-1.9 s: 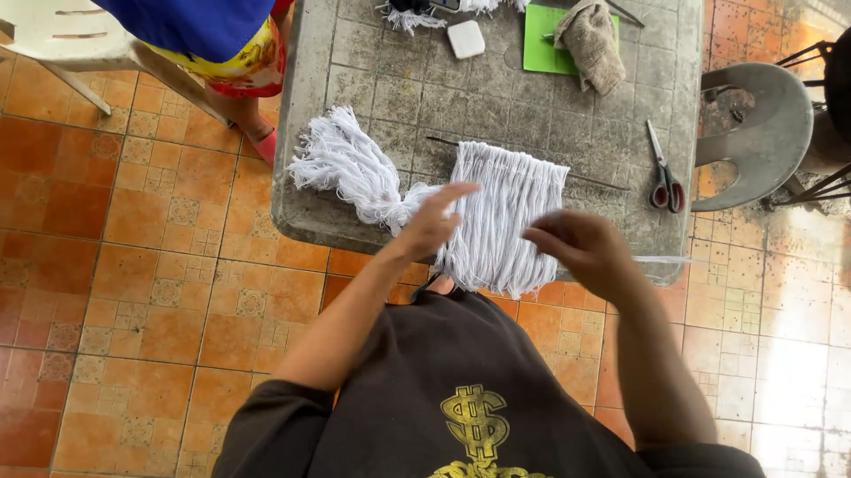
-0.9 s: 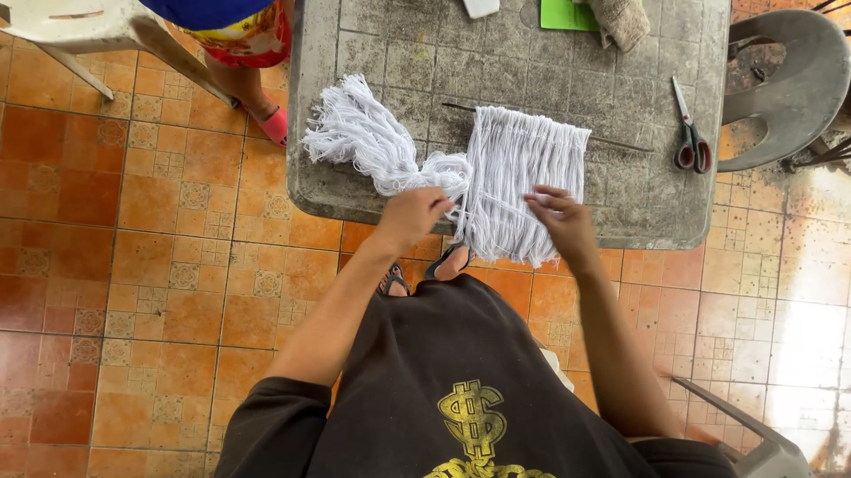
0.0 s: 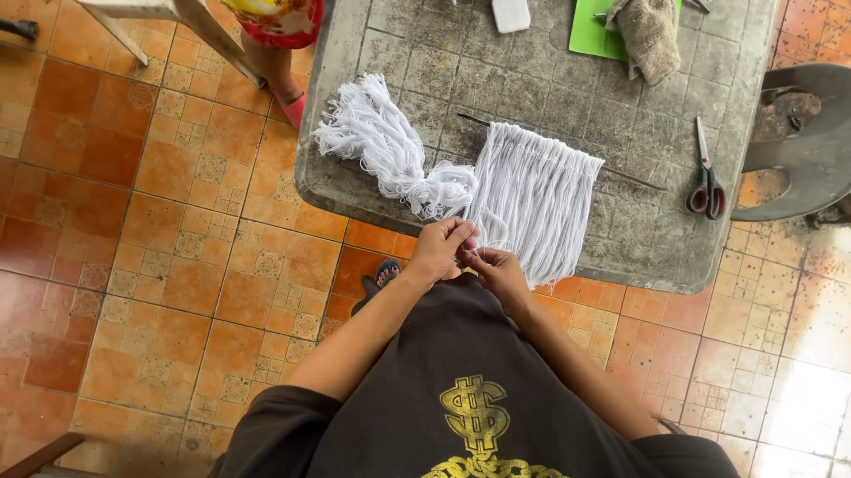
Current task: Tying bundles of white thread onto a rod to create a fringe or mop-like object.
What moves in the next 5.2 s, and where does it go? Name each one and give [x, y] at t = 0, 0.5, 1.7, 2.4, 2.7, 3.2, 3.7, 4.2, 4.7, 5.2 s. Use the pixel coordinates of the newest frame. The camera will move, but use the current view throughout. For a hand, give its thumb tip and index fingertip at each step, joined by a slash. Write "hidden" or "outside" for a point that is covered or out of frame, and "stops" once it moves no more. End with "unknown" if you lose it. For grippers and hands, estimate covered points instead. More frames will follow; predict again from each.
white thread strand: [471, 248] [477, 257] [481, 251] [472, 242] [479, 213] [478, 221] [478, 234] [479, 235] [505, 203] [502, 189]
left hand: [472, 225]/[474, 232] [474, 243]/[475, 250] [470, 246]/[471, 242] [449, 237]/[448, 234] [458, 203]/[461, 209] [478, 218]/[476, 227] [473, 224]/[468, 231] [478, 227]/[473, 234] [411, 203]/[416, 200] [409, 157]/[405, 164]
right hand: [457, 253]/[457, 259] [464, 263]/[465, 268] [513, 213]/[507, 210] [515, 206]/[506, 203] [494, 207]/[489, 207] [481, 213]/[474, 215] [477, 214]/[470, 216] [479, 216]/[471, 220] [620, 190]/[615, 194] [603, 192]/[600, 195]

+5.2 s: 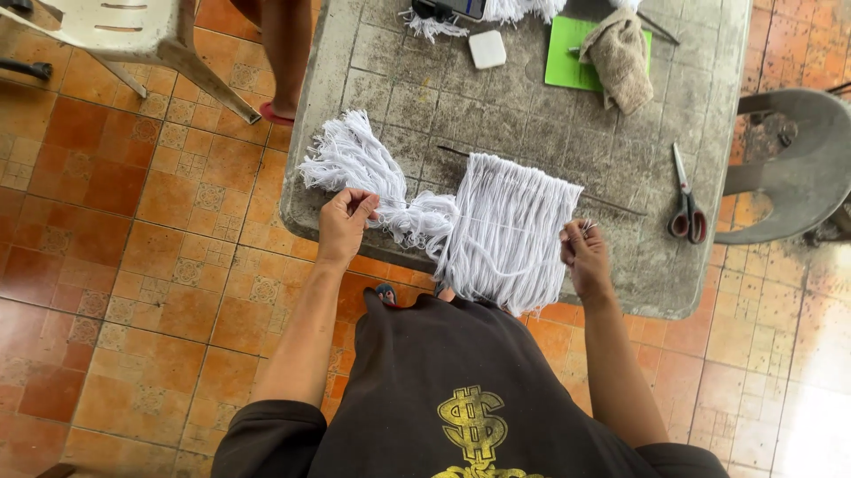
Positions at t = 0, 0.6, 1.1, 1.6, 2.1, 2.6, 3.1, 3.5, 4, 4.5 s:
white thread strand: [472, 222] [484, 199] [434, 176] [439, 190] [447, 197] [461, 189] [457, 184] [445, 193] [439, 196] [437, 189]
left hand: [378, 195]/[375, 201] [458, 176]/[456, 178] [432, 198]/[433, 202] [440, 175]/[443, 167] [449, 186]/[451, 184] [443, 187]/[439, 193] [441, 185]/[446, 181] [433, 186]/[437, 194] [420, 178]/[426, 188] [418, 166]/[422, 175]
right hand: [574, 223]/[572, 226] [540, 174]/[516, 173] [424, 166]/[430, 160] [454, 188]/[458, 187] [457, 198]/[460, 201] [447, 191]/[452, 188] [454, 191]/[449, 195] [454, 191]/[447, 200] [448, 195]/[440, 203] [452, 186]/[447, 199]

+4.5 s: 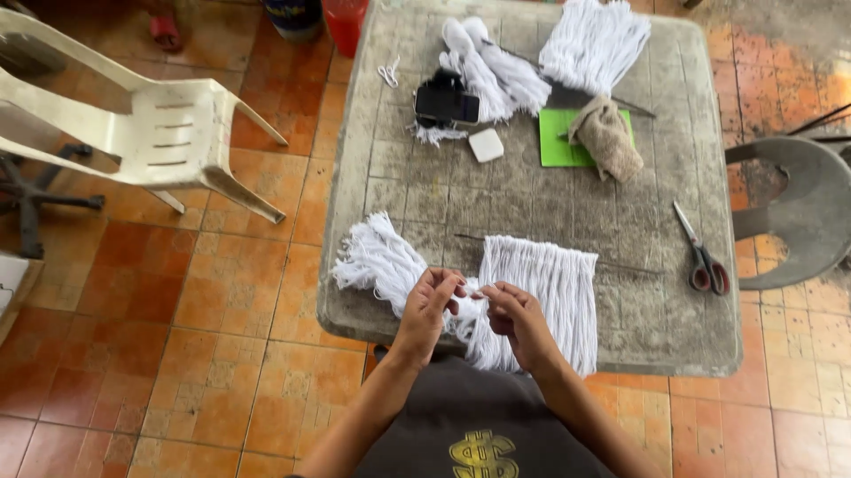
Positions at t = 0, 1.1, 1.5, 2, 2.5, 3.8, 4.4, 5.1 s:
white thread strand: [472, 293] [463, 292] [465, 287] [459, 289] [466, 281] [516, 273] [528, 294] [473, 292]
left hand: [453, 276]/[457, 283] [445, 281]/[430, 280] [462, 288]/[447, 288] [444, 285]/[428, 274] [453, 293]/[457, 253] [453, 299]/[464, 309] [473, 305]/[465, 299] [458, 292]/[452, 295]
right hand: [486, 289]/[481, 300] [479, 287]/[477, 295] [499, 281]/[469, 282] [473, 286]/[473, 297] [481, 278]/[470, 289] [571, 226]/[559, 222] [503, 281]/[489, 285] [465, 292]/[466, 290]

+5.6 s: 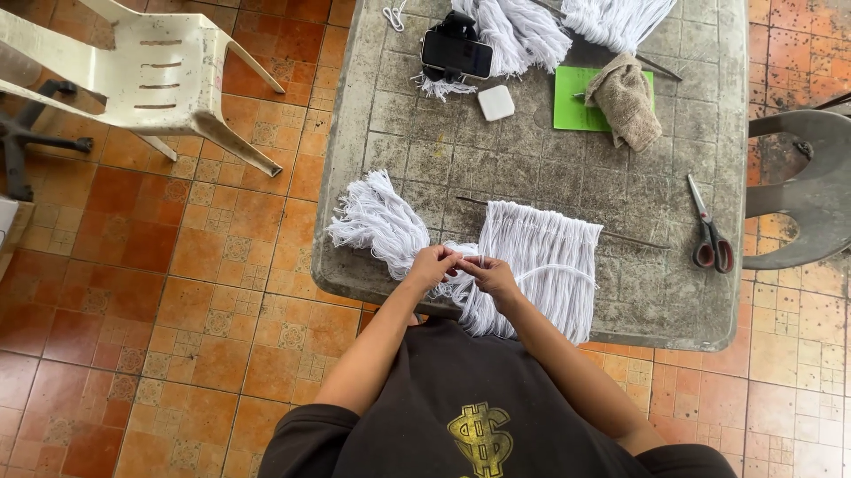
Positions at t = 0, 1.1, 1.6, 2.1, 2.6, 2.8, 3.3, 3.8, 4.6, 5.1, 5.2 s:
white thread strand: [468, 262] [566, 273] [572, 250] [540, 256] [523, 280] [521, 280] [516, 292] [486, 272] [488, 202] [477, 274] [476, 289]
left hand: [459, 255]/[456, 260] [434, 255]/[434, 261] [504, 241]/[523, 223] [510, 261]/[511, 260] [492, 256]/[496, 280] [491, 253]/[494, 278] [494, 262]/[498, 285] [474, 243]/[477, 271] [443, 224]/[455, 246] [448, 271]/[466, 287] [452, 260]/[471, 270]
right hand: [459, 264]/[463, 264] [595, 250]/[601, 255] [541, 263]/[540, 261] [519, 287]/[520, 258] [560, 229]/[553, 251] [592, 226]/[577, 251] [570, 237]/[559, 271] [497, 260]/[488, 269] [542, 188]/[524, 193] [493, 256]/[480, 261] [481, 278]/[470, 286]

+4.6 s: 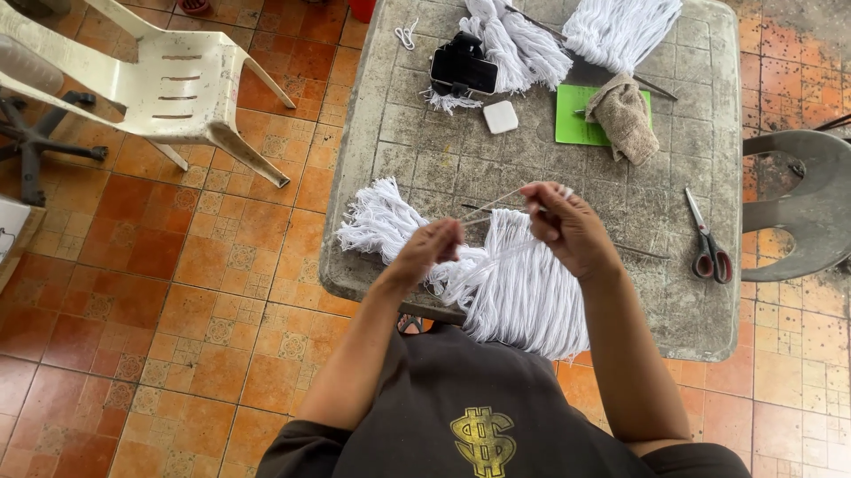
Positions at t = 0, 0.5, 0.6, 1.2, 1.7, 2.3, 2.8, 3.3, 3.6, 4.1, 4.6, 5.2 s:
white thread strand: [495, 202] [482, 276] [481, 291] [493, 273] [472, 262] [485, 248] [475, 256] [476, 249] [483, 247] [468, 253] [464, 250] [512, 216]
left hand: [452, 223]/[463, 244] [454, 274]/[471, 289] [458, 263]/[476, 273] [490, 267]/[481, 277] [435, 276]/[433, 293] [481, 244]/[484, 245] [470, 256]/[468, 256] [467, 245]/[468, 244] [481, 255]/[480, 246] [474, 267]/[455, 242] [463, 262]/[452, 245] [417, 233]/[428, 245]
right hand: [546, 188]/[529, 193] [498, 258]/[485, 263] [486, 280]/[475, 288] [499, 262]/[489, 260] [510, 242]/[501, 240] [479, 260]/[479, 251] [483, 254]/[477, 258] [481, 250]/[475, 255] [480, 247]/[470, 248] [472, 263]/[460, 258] [467, 254]/[465, 260] [595, 199]/[596, 200]

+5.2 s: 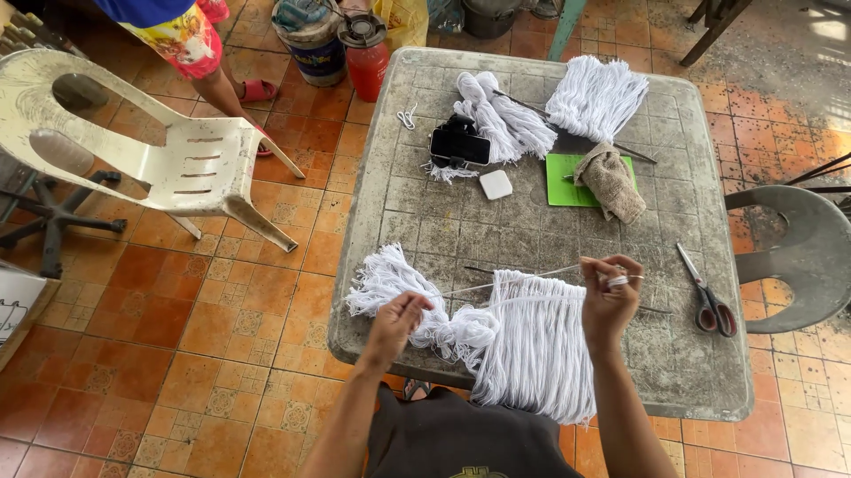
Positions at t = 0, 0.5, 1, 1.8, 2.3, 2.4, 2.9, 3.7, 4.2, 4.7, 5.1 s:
white thread strand: [508, 280] [498, 286] [468, 298] [447, 313] [466, 291] [491, 289] [480, 306] [473, 315] [456, 327] [447, 322] [449, 322]
left hand: [420, 299]/[431, 309] [394, 289]/[391, 297] [429, 286]/[431, 291] [449, 307]/[446, 308] [454, 320]/[458, 316] [384, 277]/[396, 275] [484, 322]/[472, 315] [467, 319]/[469, 317] [441, 308]/[445, 317] [433, 308]/[435, 316] [444, 334]/[441, 335]
right hand: [585, 261]/[586, 263] [607, 278]/[610, 277] [507, 297]/[507, 276] [442, 312]/[442, 310] [473, 287]/[474, 288] [486, 286]/[487, 287] [477, 298]/[482, 298] [479, 314]/[474, 322] [470, 316]/[462, 324] [455, 324]/[454, 325] [467, 321]/[444, 322]

